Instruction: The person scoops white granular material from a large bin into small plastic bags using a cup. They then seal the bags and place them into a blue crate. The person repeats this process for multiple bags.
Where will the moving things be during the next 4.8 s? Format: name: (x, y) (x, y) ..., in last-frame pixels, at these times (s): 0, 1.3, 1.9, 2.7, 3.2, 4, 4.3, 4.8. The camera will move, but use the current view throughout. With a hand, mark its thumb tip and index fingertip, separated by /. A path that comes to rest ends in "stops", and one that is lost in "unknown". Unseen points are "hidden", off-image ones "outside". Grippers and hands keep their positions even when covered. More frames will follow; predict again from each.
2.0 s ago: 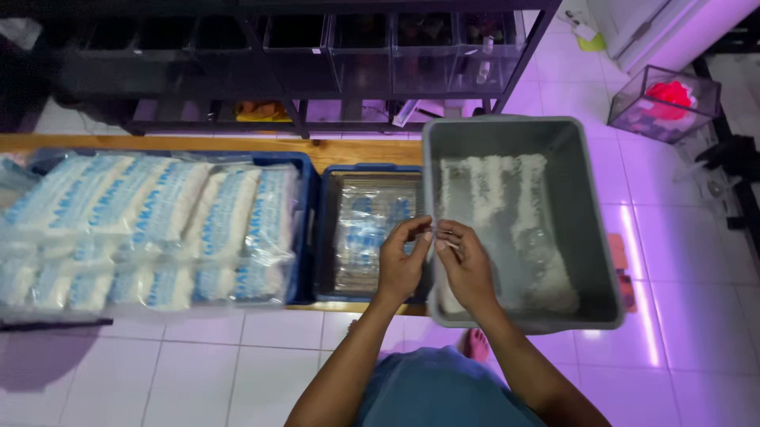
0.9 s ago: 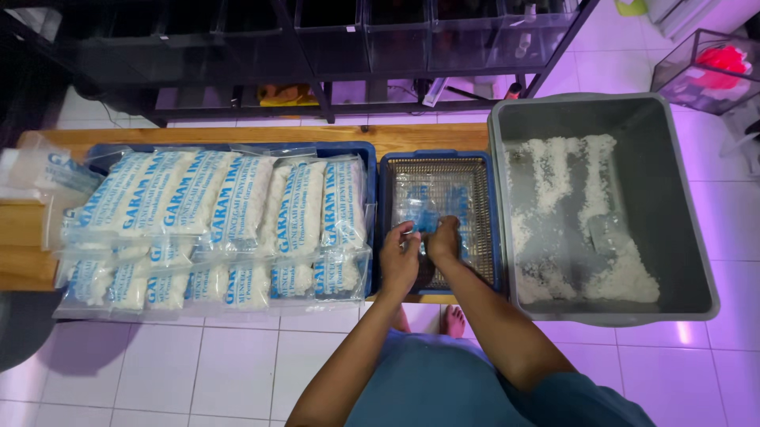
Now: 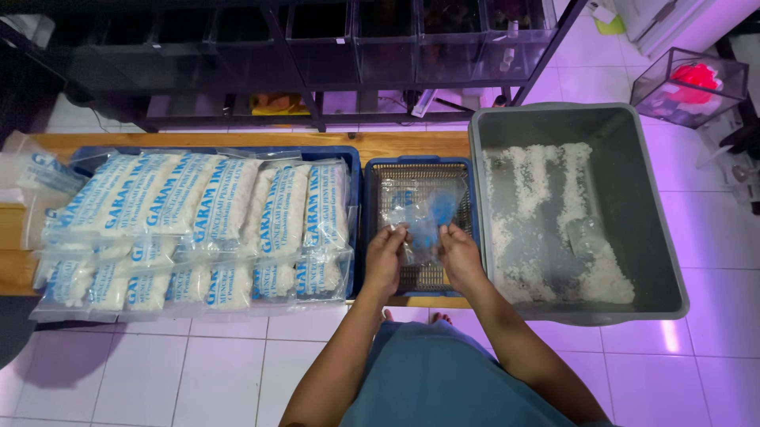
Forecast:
clear plastic bag with blue print: (423, 222) (396, 242) (415, 258) (418, 258) (440, 264) (581, 235) (584, 261) (543, 233)
left hand: (404, 229)/(408, 224) (409, 249)/(407, 247) (405, 255)/(401, 263) (420, 290)/(416, 227) (418, 277)/(433, 233) (545, 245)/(542, 227) (592, 280)/(599, 223) (563, 243)/(543, 198)
right hand: (443, 226)/(435, 227) (419, 255)/(414, 251) (421, 252)/(422, 255) (419, 272)/(418, 251) (443, 291)/(445, 257) (626, 268)/(632, 227) (582, 281)/(577, 251) (590, 255)/(580, 214)

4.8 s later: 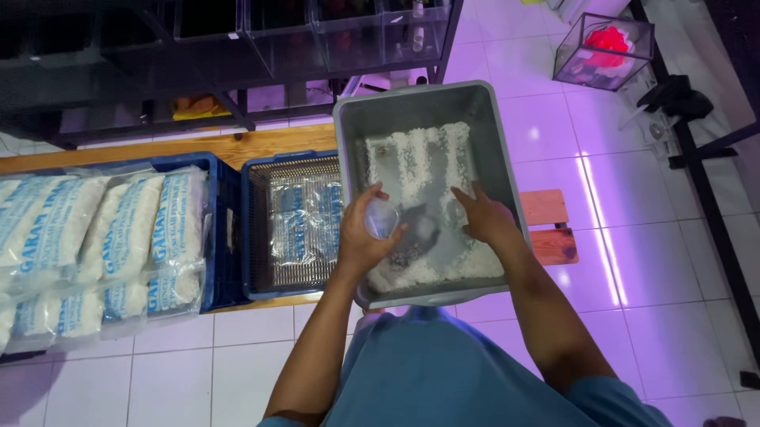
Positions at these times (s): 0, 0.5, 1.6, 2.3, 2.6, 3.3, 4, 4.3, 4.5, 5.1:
clear plastic bag with blue print: (382, 219) (360, 224) (408, 218) (402, 210) (396, 213) (375, 224) (408, 217) (401, 212) (387, 209) (372, 217)
clear plastic cup: (460, 213) (414, 197) (449, 189) (465, 171) (440, 222) (419, 238) (425, 206) (445, 184) (464, 220) (421, 253)
left hand: (404, 227)/(378, 185) (384, 231)/(359, 188) (419, 228)/(396, 189) (426, 219)/(394, 175) (419, 224)/(392, 182) (396, 233)/(366, 195) (426, 228)/(401, 184) (419, 221)/(391, 181) (409, 217)/(378, 178) (394, 224)/(364, 188)
right hand: (466, 231)/(456, 192) (412, 210)/(414, 184) (447, 197)/(461, 160) (465, 184)/(489, 139) (452, 240)/(436, 205) (429, 254)/(415, 220) (444, 219)/(408, 210) (459, 202)/(438, 175) (481, 229)/(460, 203) (434, 265)/(420, 234)

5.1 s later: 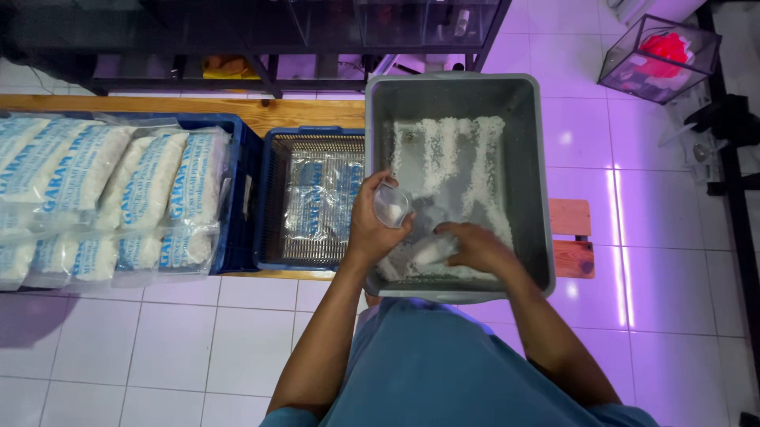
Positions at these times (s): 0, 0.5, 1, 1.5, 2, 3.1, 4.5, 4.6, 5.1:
clear plastic bag with blue print: (391, 205) (435, 212) (418, 209) (394, 210) (413, 217) (398, 209) (408, 205) (406, 200) (392, 183)
clear plastic cup: (435, 248) (467, 199) (470, 183) (408, 259) (470, 216) (427, 201) (422, 196) (430, 190) (420, 213)
left hand: (413, 215)/(387, 174) (443, 228)/(434, 177) (434, 220)/(415, 173) (415, 221)/(389, 175) (427, 230)/(411, 184) (417, 221)/(396, 175) (419, 216)/(410, 166) (415, 215)/(407, 165) (409, 197)/(394, 150)
right hand: (446, 262)/(436, 228) (478, 233)/(461, 186) (482, 210)/(476, 164) (414, 261)/(402, 233) (475, 239)/(470, 190) (437, 216)/(418, 193) (438, 214)/(403, 200) (446, 211)/(413, 195) (426, 220)/(413, 205)

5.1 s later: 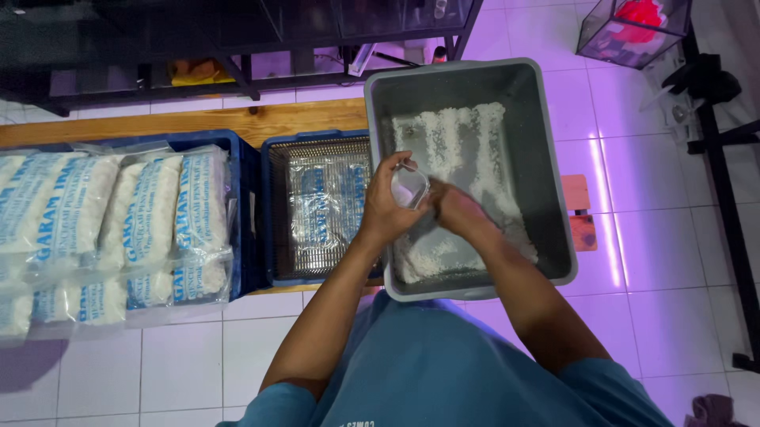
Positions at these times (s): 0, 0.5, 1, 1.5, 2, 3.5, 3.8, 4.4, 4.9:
clear plastic bag with blue print: (410, 187) (407, 198) (428, 201) (430, 210) (417, 202) (434, 203) (424, 196) (412, 203) (431, 204)
clear plastic cup: (430, 209) (435, 232) (465, 193) (447, 200) (478, 237) (460, 185) (461, 193) (435, 242) (467, 197)
left hand: (429, 200)/(409, 153) (422, 210)/(406, 166) (438, 218)/(434, 166) (439, 230)/(439, 175) (419, 224)/(429, 180) (441, 218)/(431, 175) (435, 212)/(423, 169) (423, 216)/(410, 175) (442, 218)/(431, 174)
right hand: (437, 216)/(422, 201) (450, 244)/(433, 210) (470, 222)/(469, 167) (461, 222)/(431, 200) (488, 253)/(470, 224) (481, 214)/(451, 182) (478, 208)/(458, 177) (452, 254)/(435, 220) (474, 228)/(462, 178)

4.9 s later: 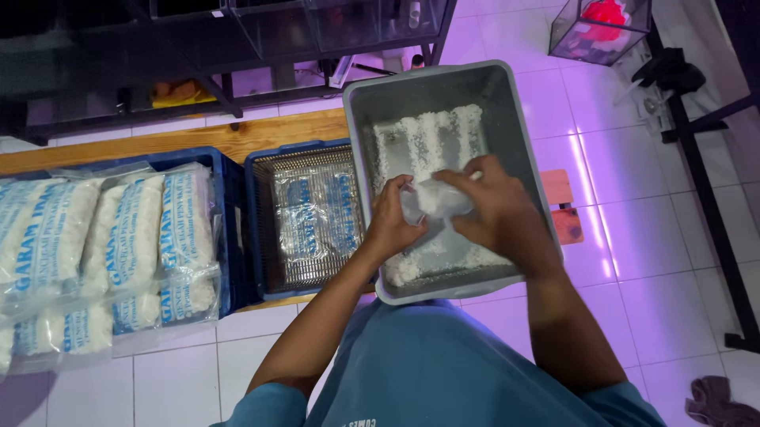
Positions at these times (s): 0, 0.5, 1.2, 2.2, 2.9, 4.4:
clear plastic bag with blue print: (412, 206) (407, 204) (398, 205) (410, 206) (396, 205) (399, 200)
clear plastic cup: (444, 197) (452, 182) (417, 255) (436, 192) (403, 265) (439, 194)
left hand: (423, 220)/(409, 177) (416, 221)/(402, 176) (411, 221)/(395, 178) (429, 226)/(395, 169) (408, 216)/(390, 183) (409, 211)/(394, 175)
right hand: (453, 227)/(438, 178) (468, 207)/(446, 174) (432, 266)/(418, 230) (459, 217)/(425, 186) (414, 267)/(404, 249) (453, 208)/(435, 175)

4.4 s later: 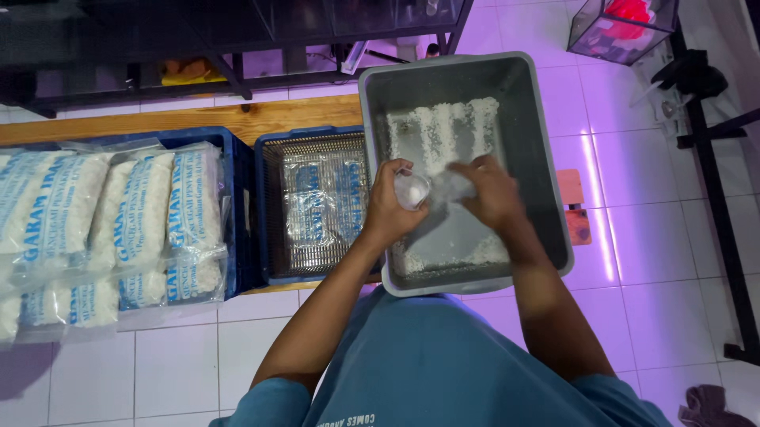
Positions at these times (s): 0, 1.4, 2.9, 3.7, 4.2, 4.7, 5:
clear plastic bag with blue print: (412, 190) (421, 204) (484, 223) (486, 211) (482, 213) (472, 218) (467, 220)
clear plastic cup: (451, 186) (466, 195) (490, 205) (538, 182) (519, 196) (483, 214) (493, 234)
left hand: (421, 202)/(408, 164) (426, 219)/(420, 179) (493, 237)/(479, 203) (497, 229)/(478, 190) (500, 225)/(472, 187) (496, 225)/(455, 188) (488, 228)/(456, 193)
right hand: (464, 202)/(449, 167) (480, 221)/(470, 170) (493, 204)/(490, 199) (541, 193)/(526, 157) (523, 219)/(502, 199) (492, 227)/(474, 212) (500, 244)/(482, 232)

